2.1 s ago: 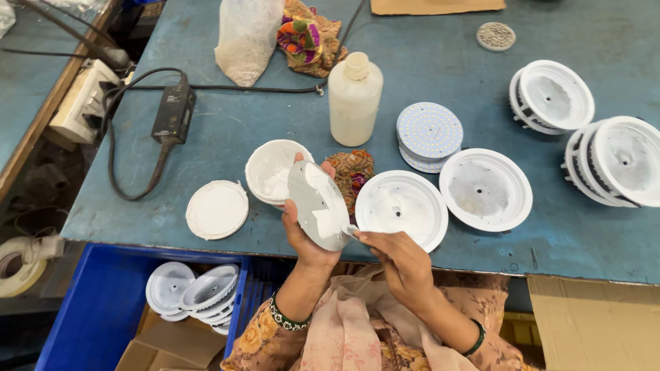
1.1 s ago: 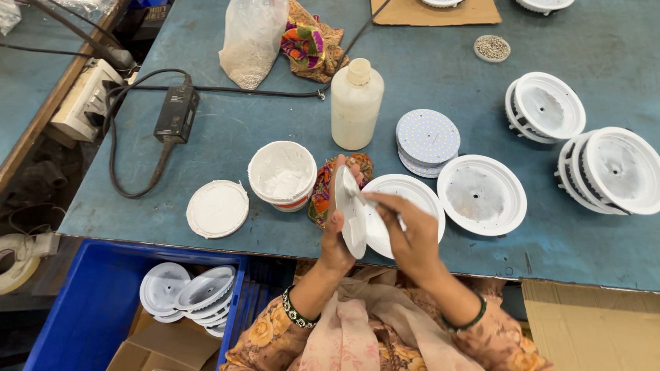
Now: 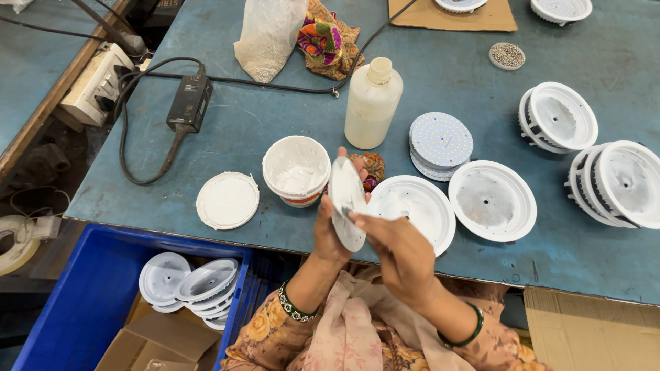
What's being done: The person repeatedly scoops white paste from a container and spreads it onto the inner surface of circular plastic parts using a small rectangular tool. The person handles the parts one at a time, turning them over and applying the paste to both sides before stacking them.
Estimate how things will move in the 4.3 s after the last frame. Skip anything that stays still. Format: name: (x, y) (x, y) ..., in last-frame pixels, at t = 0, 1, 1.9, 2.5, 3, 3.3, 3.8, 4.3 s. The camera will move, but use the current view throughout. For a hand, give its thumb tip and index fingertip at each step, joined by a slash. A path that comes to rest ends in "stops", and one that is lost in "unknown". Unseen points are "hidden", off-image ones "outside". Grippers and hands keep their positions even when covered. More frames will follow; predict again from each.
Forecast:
small rectangular metal scraper: (349, 213) (369, 196) (374, 225) (494, 241) (547, 256) (554, 233) (557, 233) (568, 241)
round LED plate with metal back: (348, 204) (349, 203) (357, 204) (434, 207) (426, 219) (428, 212) (498, 82) (464, 43)
white circular lamp housing: (410, 215) (410, 215) (410, 215) (410, 215) (425, 220) (427, 212) (495, 85) (464, 43)
left hand: (323, 199)/(340, 152) (312, 195)/(341, 149) (326, 202)/(340, 150) (442, 239)/(437, 173) (399, 268)/(408, 237) (390, 245)/(409, 243) (482, 108)/(485, 102) (506, 175)/(512, 161)
right hand: (375, 236)/(362, 221) (397, 211)/(384, 195) (404, 237)/(389, 223) (513, 258)/(514, 247) (560, 266)/(558, 259) (564, 243)/(564, 237) (573, 243)/(570, 236) (583, 250)/(580, 241)

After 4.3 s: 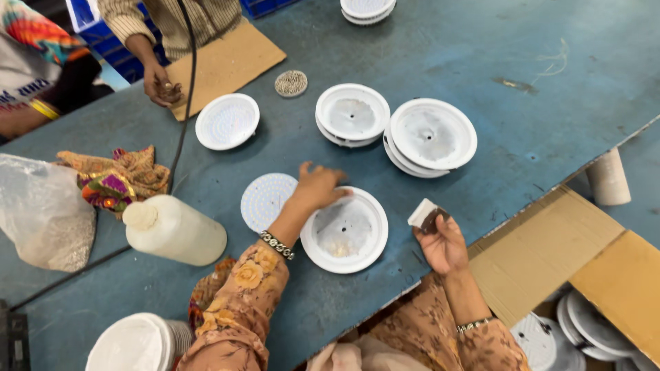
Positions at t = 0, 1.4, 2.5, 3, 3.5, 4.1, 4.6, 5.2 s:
small rectangular metal scraper: (427, 217) (303, 316) (163, 350) (116, 363) (136, 369) outside outside (160, 314)
white circular lamp housing: (343, 229) (320, 311) (293, 283) stops
left hand: (349, 195)/(346, 178) (278, 295)/(283, 282) (176, 363)/outside (184, 358)/outside stops
right hand: (440, 217)/(434, 210) (344, 344)/(312, 338) (167, 349)/(168, 347) (119, 358)/(117, 358) (149, 357)/(133, 359) (152, 366)/(134, 369) outside (160, 302)/(157, 303)

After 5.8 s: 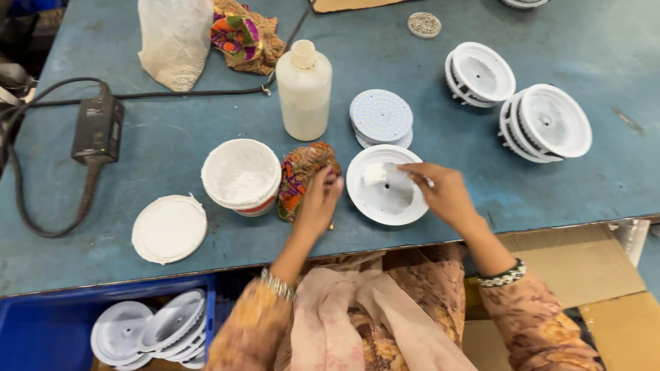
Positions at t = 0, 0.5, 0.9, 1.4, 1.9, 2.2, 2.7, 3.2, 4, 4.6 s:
small rectangular metal scraper: (400, 171) (382, 180) (389, 188) (391, 186) (402, 206) (394, 184) (400, 185) (401, 205) (381, 217) (378, 213)
left hand: (341, 185)/(333, 170) (356, 176)/(353, 164) (355, 177)/(354, 166) (355, 177)/(354, 166) (355, 175)/(353, 163) (355, 176)/(355, 165) (356, 175)/(353, 164) (354, 174)/(352, 163) stops
right hand: (414, 179)/(404, 166) (411, 190)/(389, 179) (420, 202)/(401, 192) (421, 198)/(400, 184) (427, 224)/(406, 210) (415, 195)/(401, 181) (422, 203)/(407, 186) (422, 226)/(403, 208) (402, 235)/(383, 223) (397, 232)/(379, 218)

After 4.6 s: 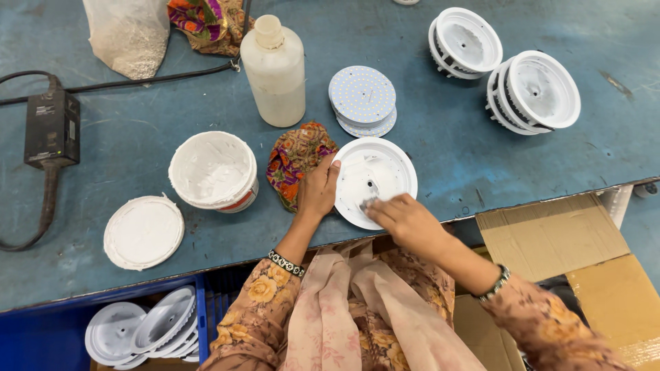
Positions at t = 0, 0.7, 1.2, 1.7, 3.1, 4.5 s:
small rectangular metal scraper: (368, 204) (399, 183) (394, 210) (398, 199) (386, 175) (396, 213)
white circular lamp housing: (373, 182) (383, 184) (385, 188) (384, 187) (386, 179) (386, 179)
round LED plate with metal back: (362, 94) (362, 94) (362, 94) (362, 94) (360, 160) (373, 185)
left hand: (337, 161)/(339, 155) (357, 163)/(349, 156) (356, 171)/(355, 160) (353, 170)/(352, 158) (331, 158)/(338, 115) (363, 202)/(360, 134)
right hand: (388, 222)/(369, 209) (414, 188)/(404, 175) (412, 229)/(396, 212) (418, 212)/(403, 199) (407, 201)/(402, 184) (428, 232)/(415, 210)

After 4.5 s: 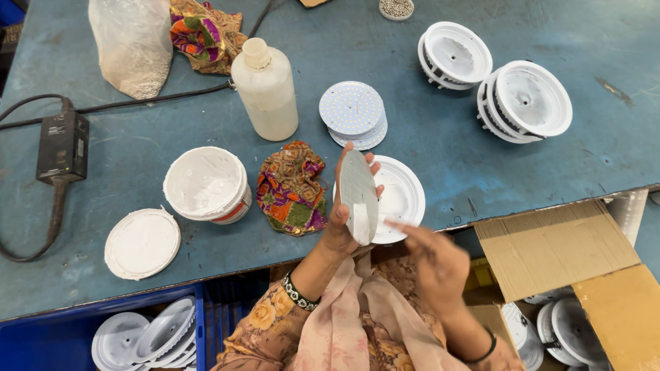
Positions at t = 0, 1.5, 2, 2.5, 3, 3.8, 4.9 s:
small rectangular metal scraper: (384, 224) (214, 165) (211, 167) (211, 153) (226, 157) (231, 185) (256, 222)
round LED plate with metal back: (358, 197) (259, 243) (251, 234) (252, 235) (253, 235) (244, 234) (248, 242)
left hand: (345, 213)/(348, 146) (222, 241)/(259, 206) (215, 232)/(257, 202) (207, 232)/(258, 197) (208, 232)/(259, 197) (196, 232)/(251, 196) (219, 264)/(253, 194)
right hand: (416, 242)/(401, 220) (211, 166)/(209, 165) (212, 155)/(209, 156) (223, 145)/(211, 144) (229, 149)/(220, 151) (250, 174)/(237, 170) (291, 223)/(272, 216)

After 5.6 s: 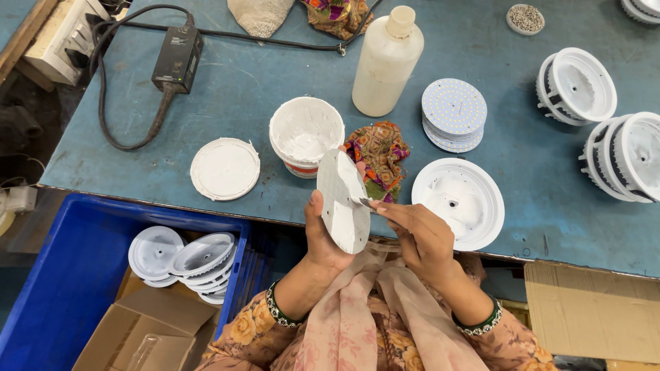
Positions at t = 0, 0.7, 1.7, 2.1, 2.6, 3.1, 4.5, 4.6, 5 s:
small rectangular metal scraper: (364, 203) (386, 208) (401, 233) (404, 192) (385, 204) (396, 252) (432, 217) (425, 227) (407, 258)
round LED plate with metal back: (343, 201) (372, 199) (378, 204) (391, 215) (379, 206) (370, 202) (393, 214) (395, 214) (393, 207)
left hand: (312, 194)/(342, 156) (380, 228)/(344, 146) (360, 218)/(379, 162) (376, 226)/(389, 160) (364, 216)/(372, 156) (350, 200)/(364, 157) (366, 208)/(397, 165) (369, 210)/(398, 164) (370, 202)/(394, 156)
right hand: (395, 218)/(383, 205) (408, 216)/(401, 205) (432, 239)/(421, 227) (426, 208)/(422, 192) (408, 223)/(402, 208) (427, 259)/(417, 244) (456, 238)/(452, 224) (454, 241)/(451, 227) (436, 278)/(427, 260)

